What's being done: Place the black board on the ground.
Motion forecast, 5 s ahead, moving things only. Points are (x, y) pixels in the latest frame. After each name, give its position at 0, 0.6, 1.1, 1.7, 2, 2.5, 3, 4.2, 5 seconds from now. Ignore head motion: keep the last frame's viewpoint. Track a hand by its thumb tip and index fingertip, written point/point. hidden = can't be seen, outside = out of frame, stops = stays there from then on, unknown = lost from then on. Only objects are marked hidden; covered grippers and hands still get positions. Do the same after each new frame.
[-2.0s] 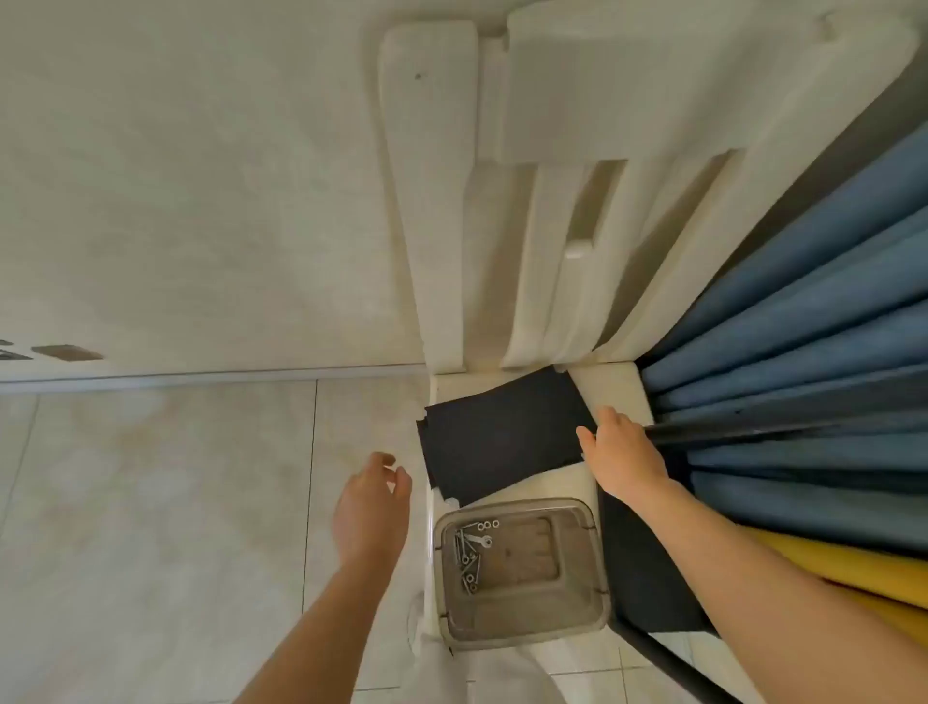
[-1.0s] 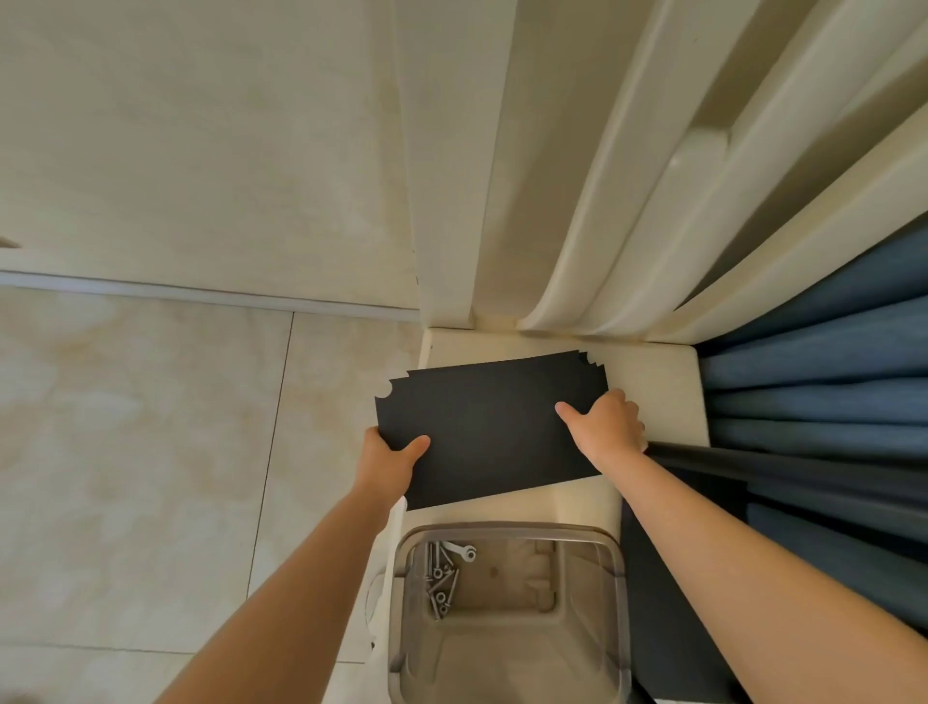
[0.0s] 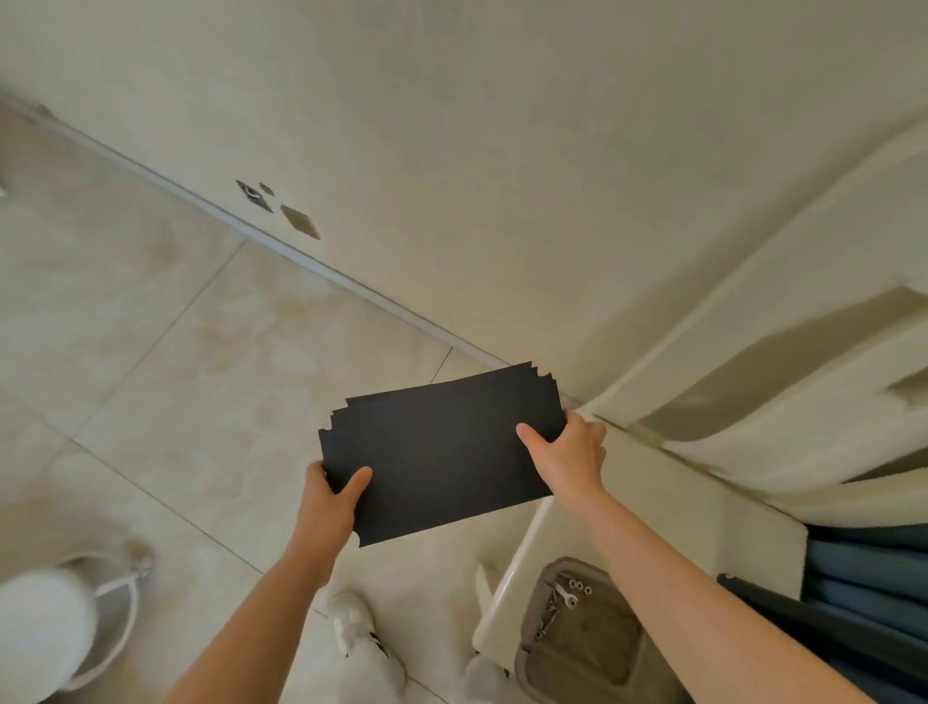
stack of black notched boards: (444, 453) (23, 515) outside outside outside (85, 291) (158, 325) (151, 314) (157, 309)
left hand: (361, 467)/(342, 462) outside outside outside outside (15, 317)/(14, 333) (112, 348)/(106, 357) (101, 339)/(93, 350) outside
right hand: (521, 425)/(552, 417) (81, 447)/(177, 402) outside outside outside (79, 246)/(101, 237) (159, 291)/(170, 282) (157, 271)/(166, 264) outside

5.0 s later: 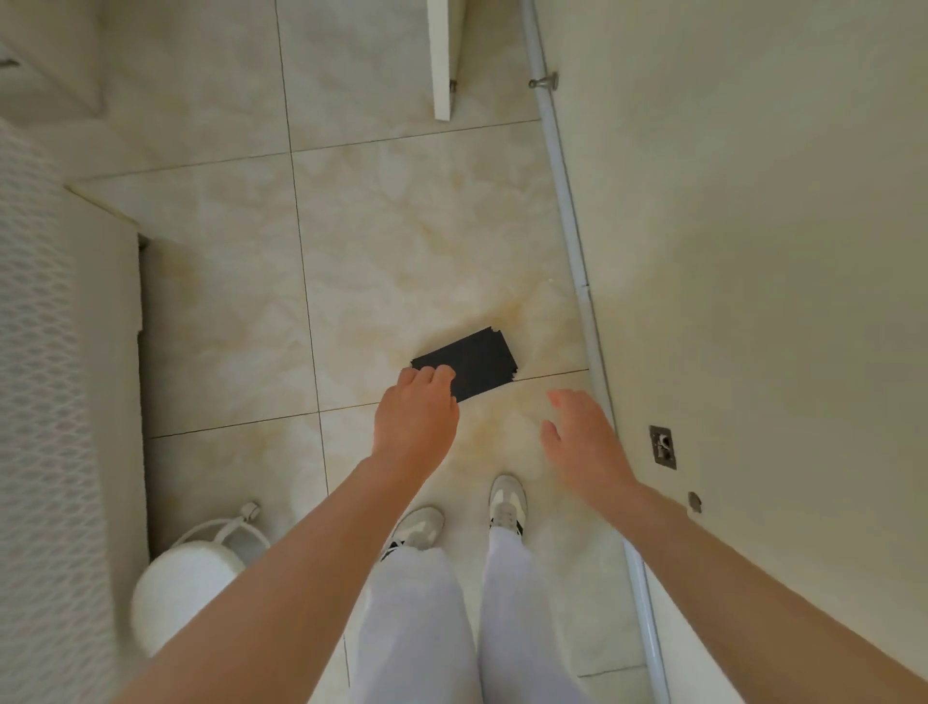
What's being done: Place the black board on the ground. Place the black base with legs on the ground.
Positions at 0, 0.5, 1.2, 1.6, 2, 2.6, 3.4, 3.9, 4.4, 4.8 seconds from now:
left hand: (444, 386)/(445, 366) (474, 530)/(489, 498) outside outside outside outside unknown
right hand: (552, 417)/(550, 389) (579, 628)/(601, 582) outside outside outside unknown

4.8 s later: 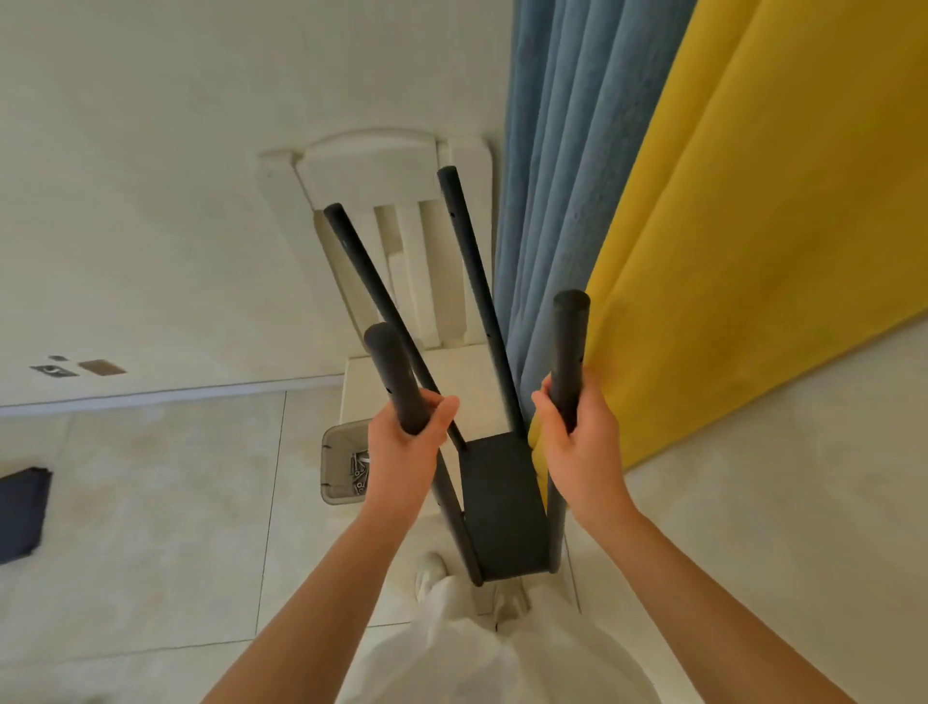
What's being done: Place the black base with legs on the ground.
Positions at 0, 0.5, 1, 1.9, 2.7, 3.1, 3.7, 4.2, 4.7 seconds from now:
black base with four legs: (505, 505) (510, 530) (462, 597) outside outside outside outside outside outside
left hand: (452, 396)/(447, 402) (387, 350)/(392, 374) (120, 526)/(135, 574) outside outside outside outside outside outside
right hand: (533, 391)/(544, 382) (544, 345)/(549, 322) (329, 452)/(350, 375) outside outside outside outside outside outside

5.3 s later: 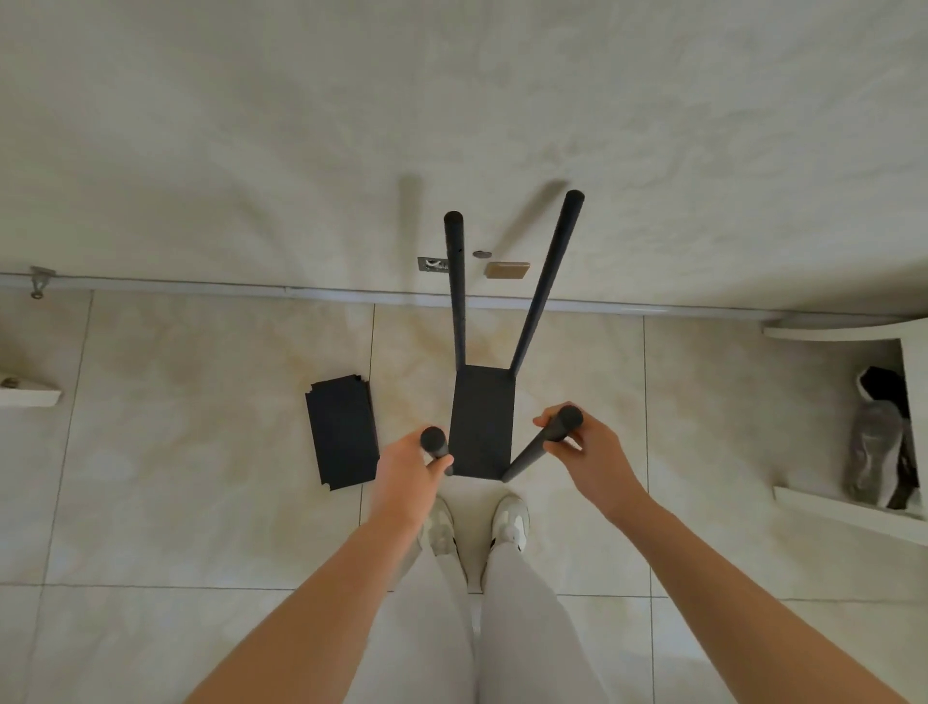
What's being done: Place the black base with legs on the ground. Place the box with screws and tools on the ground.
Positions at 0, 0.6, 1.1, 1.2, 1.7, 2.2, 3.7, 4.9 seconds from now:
black base with four legs: (481, 422) (477, 407) (474, 405) (473, 406) (472, 394) stops
left hand: (448, 454)/(442, 439) (462, 470)/(461, 454) (459, 508)/(458, 487) (465, 516)/(456, 490) (423, 543)/(432, 509) (503, 519)/(508, 500) outside outside
right hand: (547, 441)/(542, 425) (553, 461)/(543, 447) (549, 512)/(541, 487) (549, 520)/(540, 496) (559, 525)/(559, 492) (719, 626)/(696, 584) outside outside

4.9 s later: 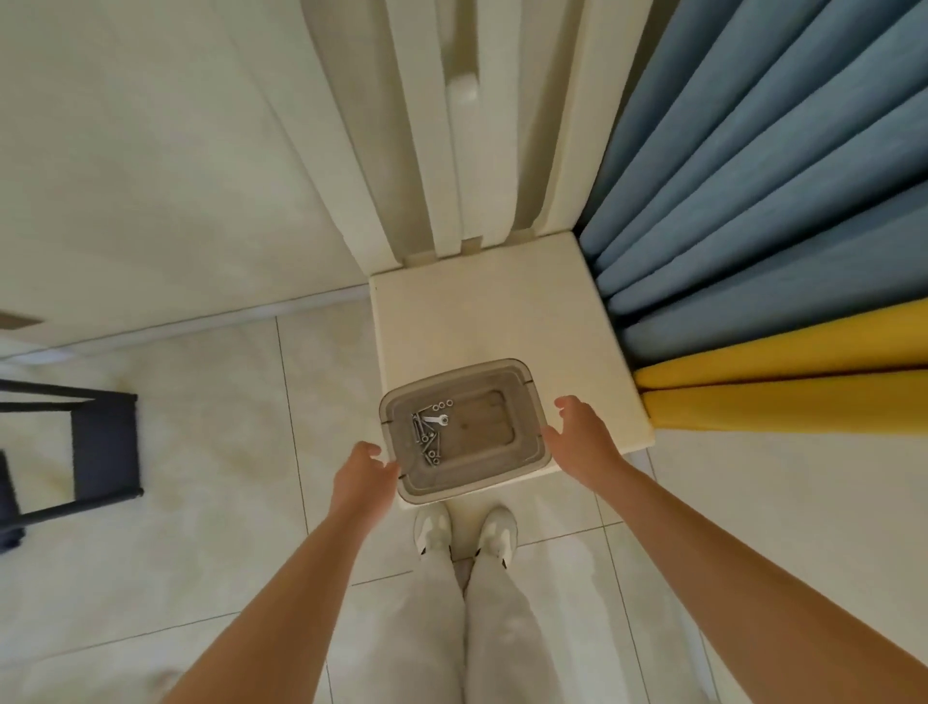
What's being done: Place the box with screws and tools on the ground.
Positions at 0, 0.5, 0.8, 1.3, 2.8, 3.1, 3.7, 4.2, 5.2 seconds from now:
translucent plastic box with screws and wrench: (465, 431) (466, 430) (458, 435) (312, 532) outside outside outside outside (205, 464)
left hand: (390, 460)/(377, 448) (400, 463)/(390, 451) (382, 460)/(372, 462) (159, 617)/(125, 672) outside outside outside outside (167, 502)/(172, 508)
right hand: (544, 424)/(557, 398) (529, 411)/(535, 396) (527, 403)/(531, 387) (425, 446)/(422, 425) outside outside outside outside (218, 423)/(216, 413)

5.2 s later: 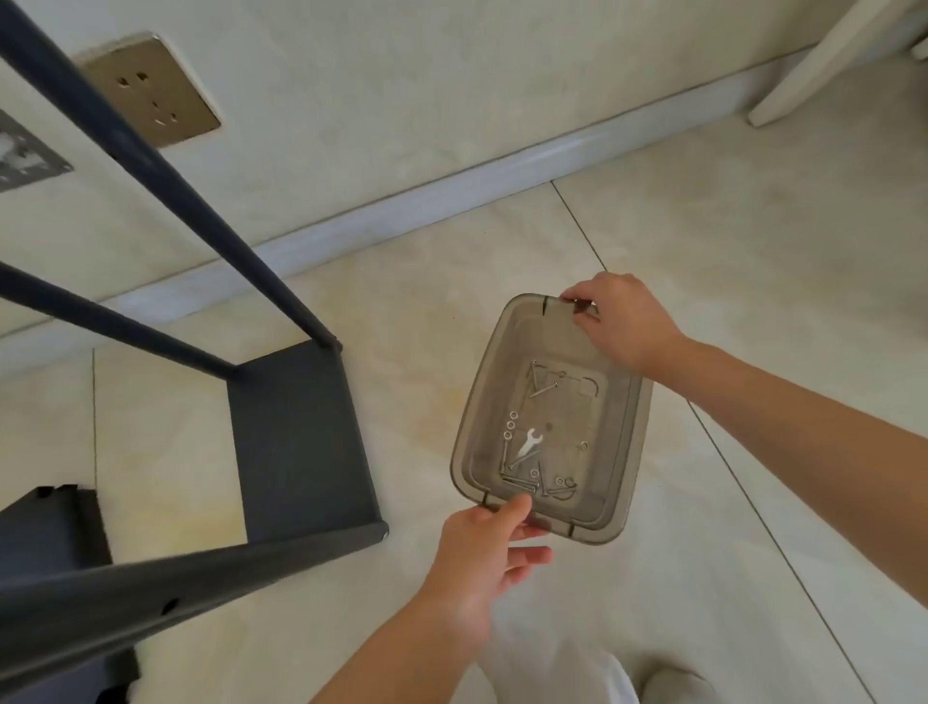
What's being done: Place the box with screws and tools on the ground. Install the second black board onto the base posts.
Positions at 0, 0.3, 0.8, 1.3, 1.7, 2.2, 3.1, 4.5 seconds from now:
black base with four legs: (302, 443) (302, 443) (302, 443) (302, 443) (302, 443) (302, 443) (300, 464) (303, 527)
translucent plastic box with screws and wrench: (551, 418) (540, 436) (543, 442) (545, 411) (547, 393) (549, 408) stops
left hand: (527, 502)/(534, 521) (521, 524)/(530, 538) (483, 477)/(454, 468) (482, 433)/(492, 431) (494, 420)/(483, 402) (445, 570)/(448, 492) outside outside
right hand: (586, 306)/(563, 297) (569, 330)/(549, 319) (608, 415)/(628, 353) (610, 415)/(633, 347) (609, 395)/(645, 335) (507, 408)/(491, 338) outside (74, 471)/(187, 422)

